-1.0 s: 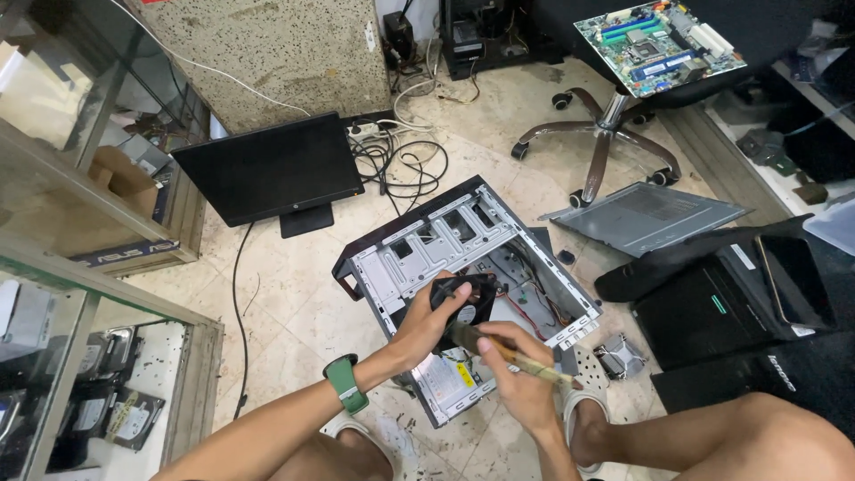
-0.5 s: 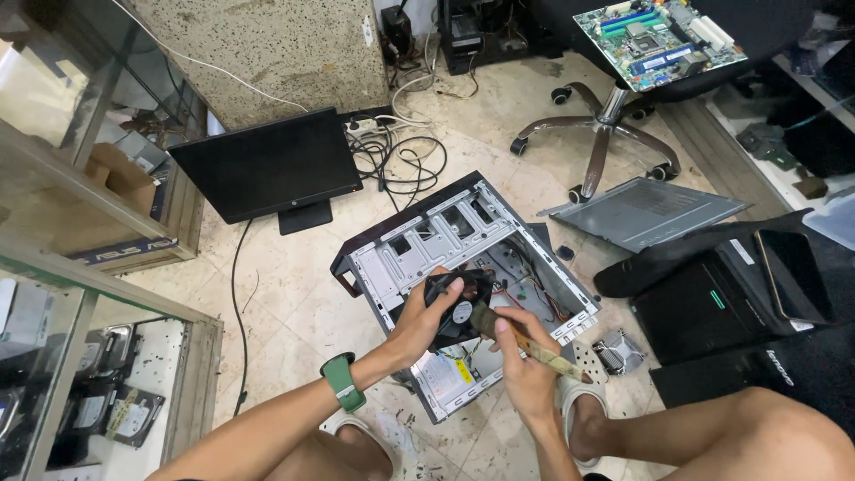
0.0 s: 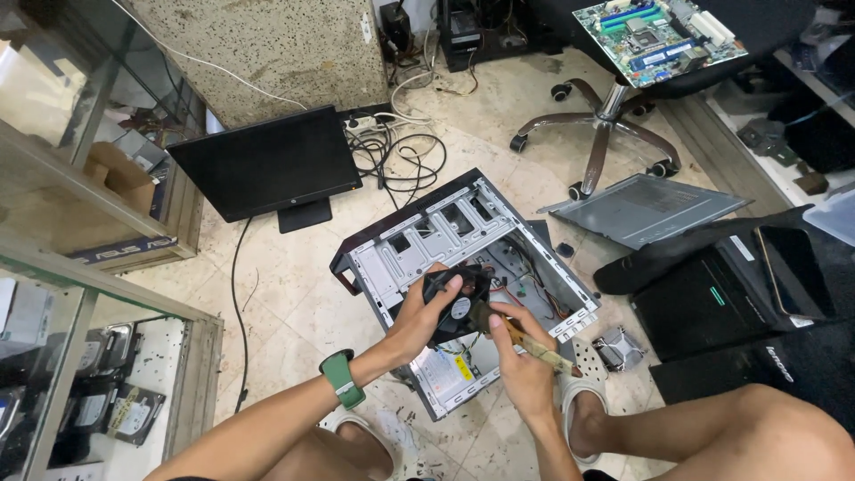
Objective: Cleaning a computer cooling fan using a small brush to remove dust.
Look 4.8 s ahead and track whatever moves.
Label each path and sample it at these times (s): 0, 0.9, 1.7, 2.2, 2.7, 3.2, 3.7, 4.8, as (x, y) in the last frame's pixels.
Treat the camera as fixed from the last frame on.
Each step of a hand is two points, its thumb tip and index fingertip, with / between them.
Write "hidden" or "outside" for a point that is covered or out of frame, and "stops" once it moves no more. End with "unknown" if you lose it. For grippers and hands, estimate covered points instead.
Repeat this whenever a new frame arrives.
black computer cooling fan: (458, 303) (468, 320) (468, 316) (469, 313) (467, 310) (456, 299) (452, 294) (457, 301)
small wooden-handled brush: (525, 342) (535, 347) (533, 354) (511, 362) (511, 362) (492, 366) stops
left hand: (456, 280)/(459, 294) (477, 301)/(474, 309) (480, 305)/(473, 310) (480, 306)/(478, 307) (476, 297)/(472, 302) (452, 274)/(455, 289) (443, 267)/(455, 284) (452, 272)/(453, 294)
right hand: (493, 323)/(491, 306) (507, 325)/(506, 309) (499, 337)/(502, 320) (469, 348)/(473, 329) (472, 346)/(474, 330) (458, 355)/(459, 340) stops

